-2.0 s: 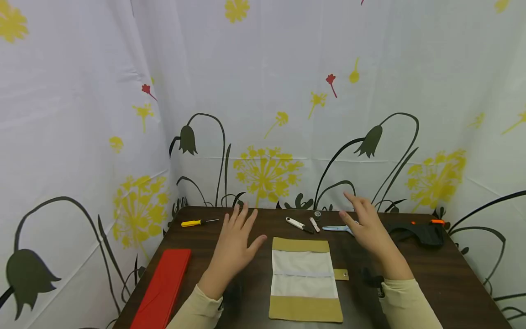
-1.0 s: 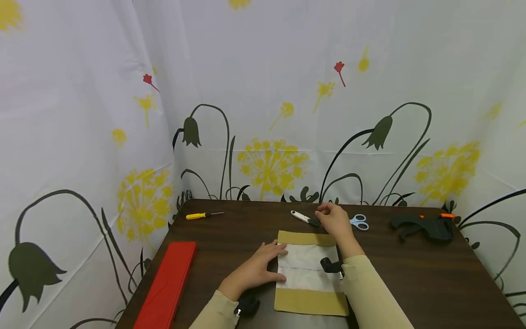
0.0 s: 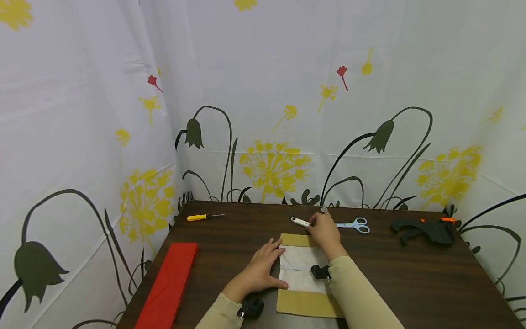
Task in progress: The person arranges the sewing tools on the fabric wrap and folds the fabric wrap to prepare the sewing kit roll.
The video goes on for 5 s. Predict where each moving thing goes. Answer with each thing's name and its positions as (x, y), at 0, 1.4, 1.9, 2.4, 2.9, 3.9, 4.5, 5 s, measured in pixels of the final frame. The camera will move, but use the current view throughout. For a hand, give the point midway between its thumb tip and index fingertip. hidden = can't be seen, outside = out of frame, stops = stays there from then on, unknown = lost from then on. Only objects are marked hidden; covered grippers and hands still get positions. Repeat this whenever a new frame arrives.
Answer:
white thread snips with black tip: (306, 224) (305, 235) (301, 245) (301, 246) (300, 246) (290, 256) (287, 266) (286, 266)
right hand: (298, 225) (292, 231) (293, 232) (293, 234) (293, 235) (283, 241) (279, 248) (279, 248)

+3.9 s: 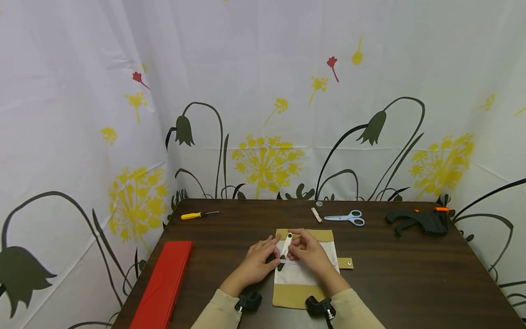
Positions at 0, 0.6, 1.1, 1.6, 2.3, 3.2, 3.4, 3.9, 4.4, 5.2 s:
white thread snips with black tip: (285, 251) (282, 261) stops
right hand: (278, 237) (274, 244) (274, 244) (279, 238) (323, 219) (348, 222) (348, 223) (348, 224) (349, 225) (350, 228)

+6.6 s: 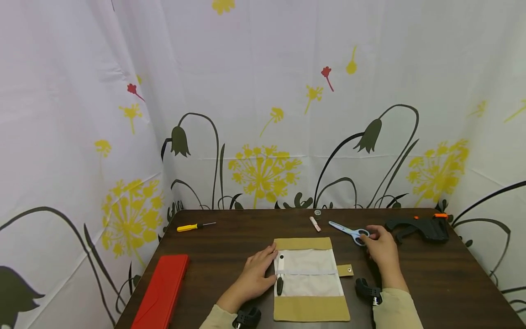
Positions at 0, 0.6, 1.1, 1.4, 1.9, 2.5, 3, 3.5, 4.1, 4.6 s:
small green thread spool: (317, 213) (317, 213) (317, 213) (319, 216) (318, 216) (296, 251) (295, 253) (292, 257) (290, 262) (292, 265)
left hand: (267, 261) (267, 262) (268, 262) (268, 263) (269, 262) (271, 270) (277, 271) stops
right hand: (351, 230) (312, 213) (302, 214) (305, 215) (305, 213) (286, 245) (285, 249) (283, 254) (282, 259) (282, 263)

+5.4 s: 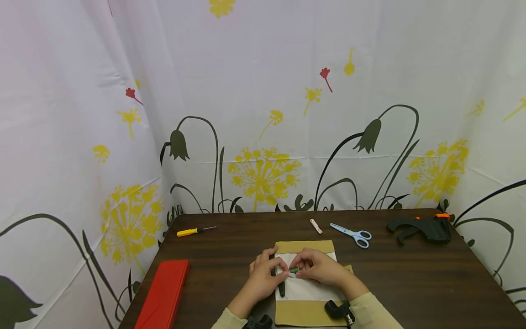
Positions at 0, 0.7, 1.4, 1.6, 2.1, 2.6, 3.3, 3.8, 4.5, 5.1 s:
right hand: (283, 269) (283, 269) (282, 268) (282, 272) (283, 273) (283, 272) (283, 269) (290, 254) (347, 226) (357, 229)

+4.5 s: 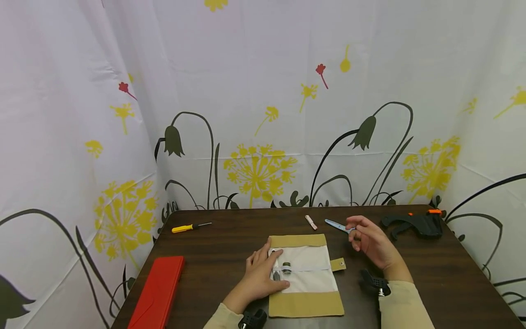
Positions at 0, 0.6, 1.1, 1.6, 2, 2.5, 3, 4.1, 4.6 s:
light blue scissors: (347, 230) (347, 230) (348, 230) (351, 231) (353, 230) (361, 227) (363, 224) (312, 232) (307, 242)
right hand: (341, 222) (351, 225) (345, 228) (347, 232) (347, 232) (357, 221) (360, 215) (307, 220) (300, 229)

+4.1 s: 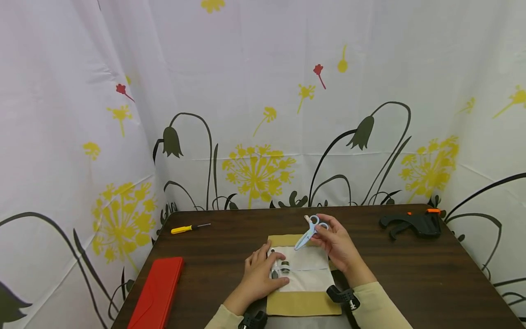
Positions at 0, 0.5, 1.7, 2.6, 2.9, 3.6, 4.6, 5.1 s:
light blue scissors: (311, 232) (306, 242) (307, 243) (302, 251) (300, 256) (297, 262) stops
right hand: (306, 220) (299, 230) (301, 232) (292, 238) (290, 242) (288, 246) (290, 242) (304, 225)

